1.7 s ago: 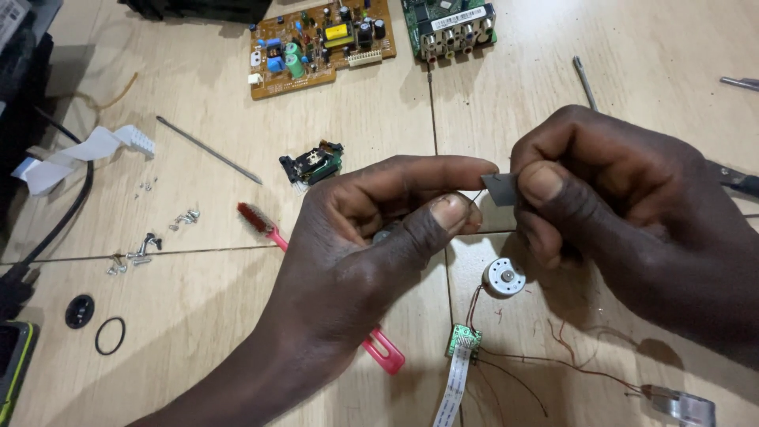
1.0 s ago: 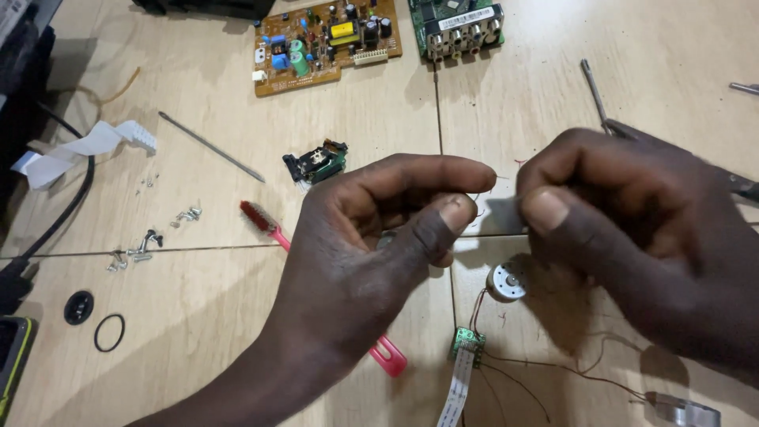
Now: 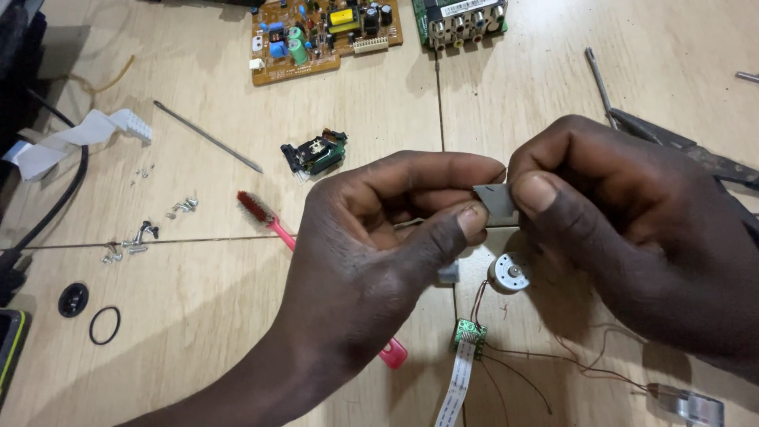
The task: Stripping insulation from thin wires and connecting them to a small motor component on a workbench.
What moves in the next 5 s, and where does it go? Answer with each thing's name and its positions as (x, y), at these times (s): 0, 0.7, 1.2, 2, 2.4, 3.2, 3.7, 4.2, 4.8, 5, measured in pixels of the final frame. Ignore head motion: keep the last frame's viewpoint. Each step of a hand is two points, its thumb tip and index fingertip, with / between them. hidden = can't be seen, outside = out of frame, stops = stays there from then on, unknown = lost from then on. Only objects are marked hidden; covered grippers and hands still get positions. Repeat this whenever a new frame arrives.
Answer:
grey utility knife blade: (496, 203) (525, 173) (497, 200) (499, 210) (510, 183) (520, 177) (537, 173) (498, 216) (518, 178) (493, 219)
left hand: (478, 216)/(494, 173) (470, 217)/(489, 174) (480, 219)/(499, 175) (483, 226)/(497, 179) (490, 224)/(496, 178) (484, 224)/(503, 170) (481, 218)/(497, 177) (481, 223)/(495, 179) (469, 209)/(476, 173) (477, 222)/(481, 188)
right hand: (524, 185)/(521, 217) (556, 158)/(538, 192) (526, 184)/(523, 215) (532, 176)/(528, 206) (543, 168)/(528, 194) (547, 160)/(533, 193) (568, 153)/(555, 198) (523, 202)/(516, 235) (553, 161)/(533, 198) (533, 189)/(520, 224)

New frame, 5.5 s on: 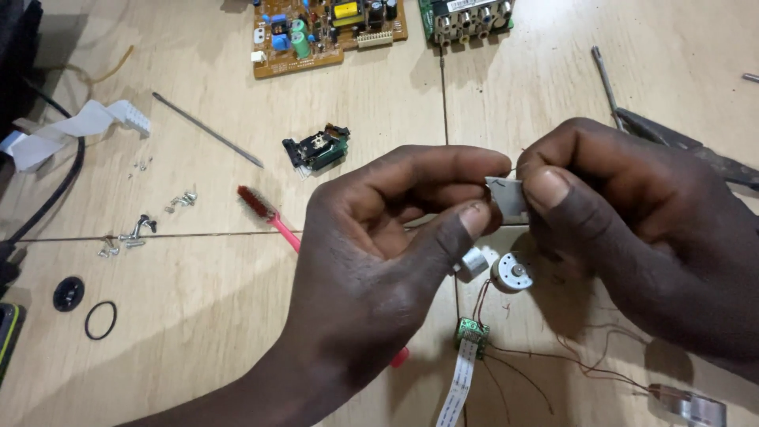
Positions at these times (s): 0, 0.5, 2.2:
small silver motor with two thin wires: (472, 263) (471, 247) (485, 274)
left hand: (491, 211)/(502, 170) (482, 205)/(482, 162) (491, 213)/(494, 191)
right hand: (542, 179)/(532, 222) (527, 183)/(527, 219) (525, 193)/(517, 231)

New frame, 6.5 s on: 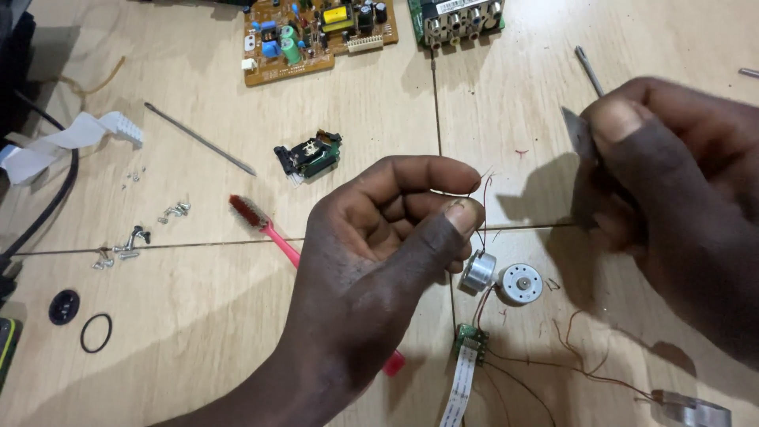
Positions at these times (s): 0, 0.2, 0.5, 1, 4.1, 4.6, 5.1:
small silver motor with two thin wires: (478, 272) (474, 266) (473, 266) (475, 264) hidden (481, 253) (476, 266)
left hand: (469, 213)/(479, 184) (471, 210)/(482, 190) (468, 206)/(478, 196) (462, 203)/(482, 193) (481, 230)/(480, 207) (476, 230)/(481, 208) (477, 233)/(480, 214)

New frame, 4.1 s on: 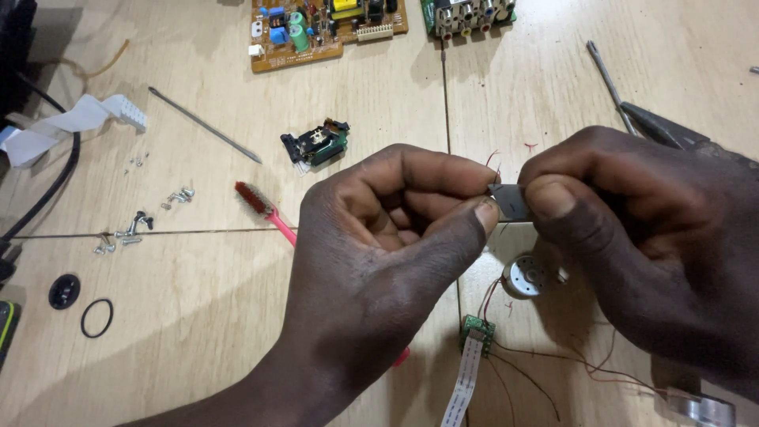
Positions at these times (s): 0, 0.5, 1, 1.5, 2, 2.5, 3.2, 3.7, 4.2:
small silver motor with two thin wires: hidden (493, 235) (488, 248) (476, 279) (472, 308) (477, 288) (473, 313) (469, 337) (504, 311)
left hand: (494, 211)/(492, 189) (488, 212)/(493, 191) (491, 213)/(492, 196) (499, 226)/(504, 222) (519, 244)/(520, 239) (519, 245)/(524, 233) (505, 267)/(496, 263) (519, 263)/(450, 253) (514, 252)/(569, 209)

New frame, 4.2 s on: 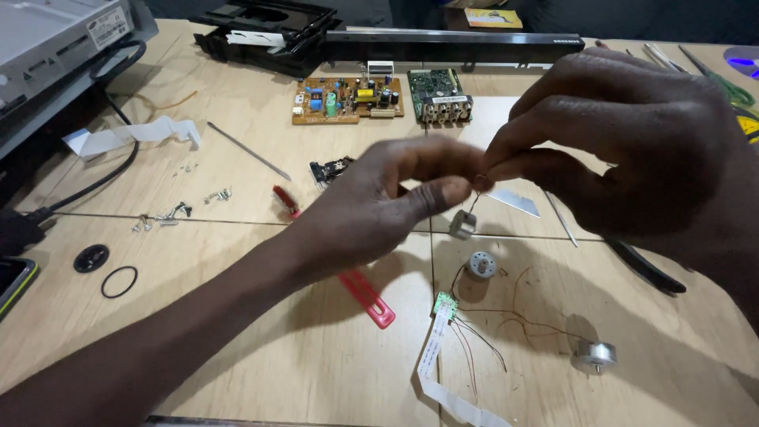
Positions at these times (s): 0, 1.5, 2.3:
small silver motor with two thin wires: (463, 224) (436, 224) hidden
left hand: (467, 189)/(494, 176) (465, 174)/(470, 177) (479, 202)/(477, 210)
right hand: (487, 159)/(485, 159) (489, 170)/(507, 180) (504, 141)/(518, 151)

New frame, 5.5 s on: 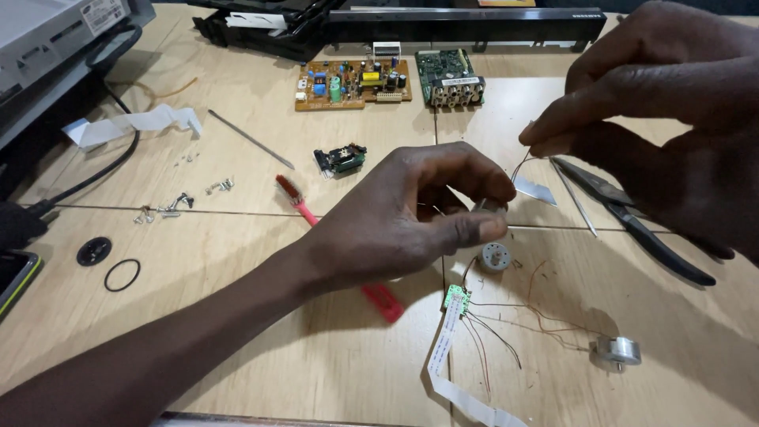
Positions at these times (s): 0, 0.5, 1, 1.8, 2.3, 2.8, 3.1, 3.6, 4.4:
small silver motor with two thin wires: (490, 213) (467, 190) hidden hidden hidden (442, 225) (440, 219) (437, 207) (426, 219)
left hand: (503, 224)/(515, 199) (475, 162)/(478, 164) (483, 159)/(441, 162) (467, 127)/(474, 164) (499, 167)/(477, 191) (481, 145)/(485, 186) (470, 144)/(460, 186) (450, 136)/(456, 169) (488, 167)/(478, 209)

